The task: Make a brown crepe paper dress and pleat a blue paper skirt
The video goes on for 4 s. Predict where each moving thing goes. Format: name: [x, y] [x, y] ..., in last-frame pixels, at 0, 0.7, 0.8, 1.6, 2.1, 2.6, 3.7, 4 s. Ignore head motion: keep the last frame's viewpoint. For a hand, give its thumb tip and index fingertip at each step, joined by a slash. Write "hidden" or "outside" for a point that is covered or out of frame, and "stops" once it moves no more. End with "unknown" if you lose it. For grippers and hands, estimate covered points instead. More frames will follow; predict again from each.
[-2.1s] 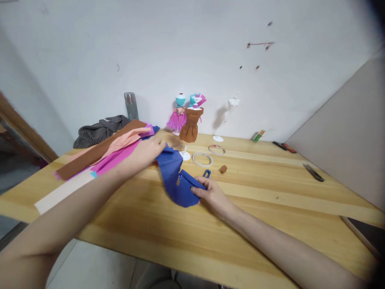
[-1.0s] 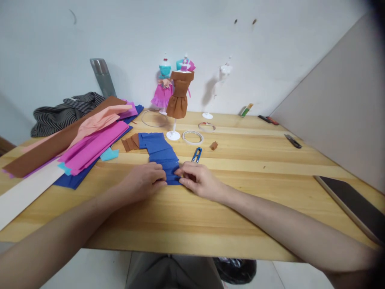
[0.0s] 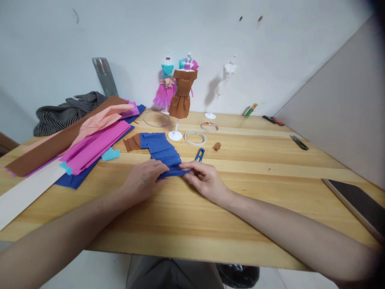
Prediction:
left hand: [164, 178]/[167, 175] [172, 183]/[168, 188] [171, 182]/[168, 187] [168, 180]/[169, 187] [166, 168]/[165, 167] [164, 161]/[166, 158] [168, 184]/[165, 185] [166, 185]/[165, 186]
right hand: [185, 175]/[179, 169] [186, 176]/[176, 172] [187, 176]/[177, 172] [181, 185]/[176, 185] [182, 184]/[175, 184] [183, 171]/[177, 172] [188, 184]/[184, 187] [189, 186]/[185, 189]

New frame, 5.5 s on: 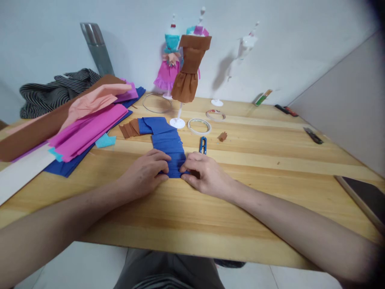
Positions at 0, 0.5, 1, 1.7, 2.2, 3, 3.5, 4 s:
left hand: [167, 174]/[165, 176] [164, 173]/[163, 176] [165, 170]/[161, 176] [162, 168]/[161, 174] [163, 169]/[163, 170] [172, 173]/[173, 171] [177, 171]/[174, 173] [163, 171]/[161, 175]

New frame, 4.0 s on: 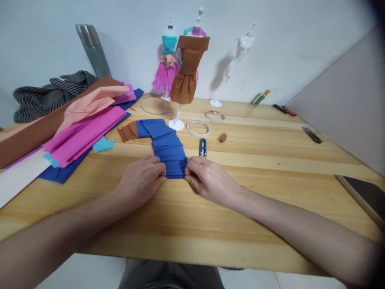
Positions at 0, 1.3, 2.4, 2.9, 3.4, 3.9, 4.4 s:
left hand: [163, 175]/[160, 180] [163, 177]/[157, 180] [163, 177]/[162, 177] [162, 176]/[160, 180] [166, 180]/[168, 176] [169, 178]/[166, 179] [167, 180]/[166, 182]

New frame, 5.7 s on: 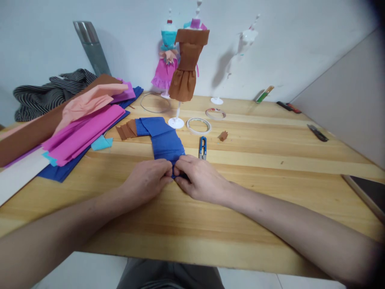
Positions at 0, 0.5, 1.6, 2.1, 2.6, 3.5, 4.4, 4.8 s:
left hand: [167, 176]/[166, 181] [168, 176]/[166, 182] [166, 174]/[163, 181] [162, 169]/[161, 175] [165, 169]/[161, 175] [164, 166]/[160, 171] [166, 168]/[162, 174] [166, 167]/[163, 173]
right hand: [179, 178]/[178, 178] [180, 178]/[181, 179] [186, 169]/[186, 157] [190, 164]/[186, 155] [188, 169]/[183, 152] [185, 169]/[182, 161] [183, 169]/[183, 166] [184, 170]/[188, 169]

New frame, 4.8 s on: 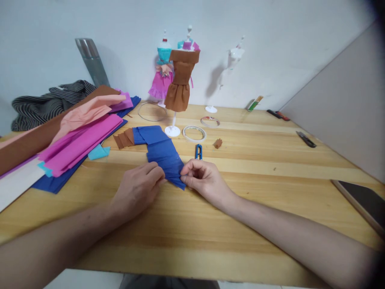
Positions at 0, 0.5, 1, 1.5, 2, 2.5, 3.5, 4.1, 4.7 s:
left hand: [163, 176]/[160, 182] [163, 176]/[159, 182] [168, 183]/[162, 189] [167, 185]/[162, 191] [165, 187]/[160, 194] stops
right hand: [180, 179]/[184, 177] [182, 178]/[180, 172] [176, 187]/[173, 185] [179, 186]/[179, 189] [182, 189]/[184, 190] [185, 188]/[188, 191] [178, 196]/[181, 191] [183, 186]/[188, 192] [181, 188]/[182, 191]

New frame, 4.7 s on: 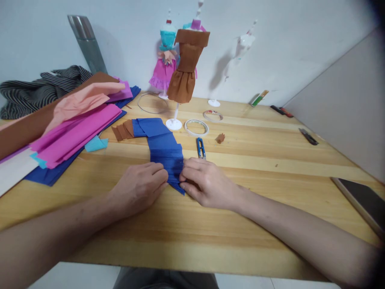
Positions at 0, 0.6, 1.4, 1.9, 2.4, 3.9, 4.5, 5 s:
right hand: [182, 182]/[183, 186] [183, 183]/[181, 186] [182, 184]/[181, 187] [190, 181]/[186, 185] [191, 176]/[189, 175] [180, 185]/[182, 189] [184, 183]/[187, 189] [185, 182]/[191, 186]

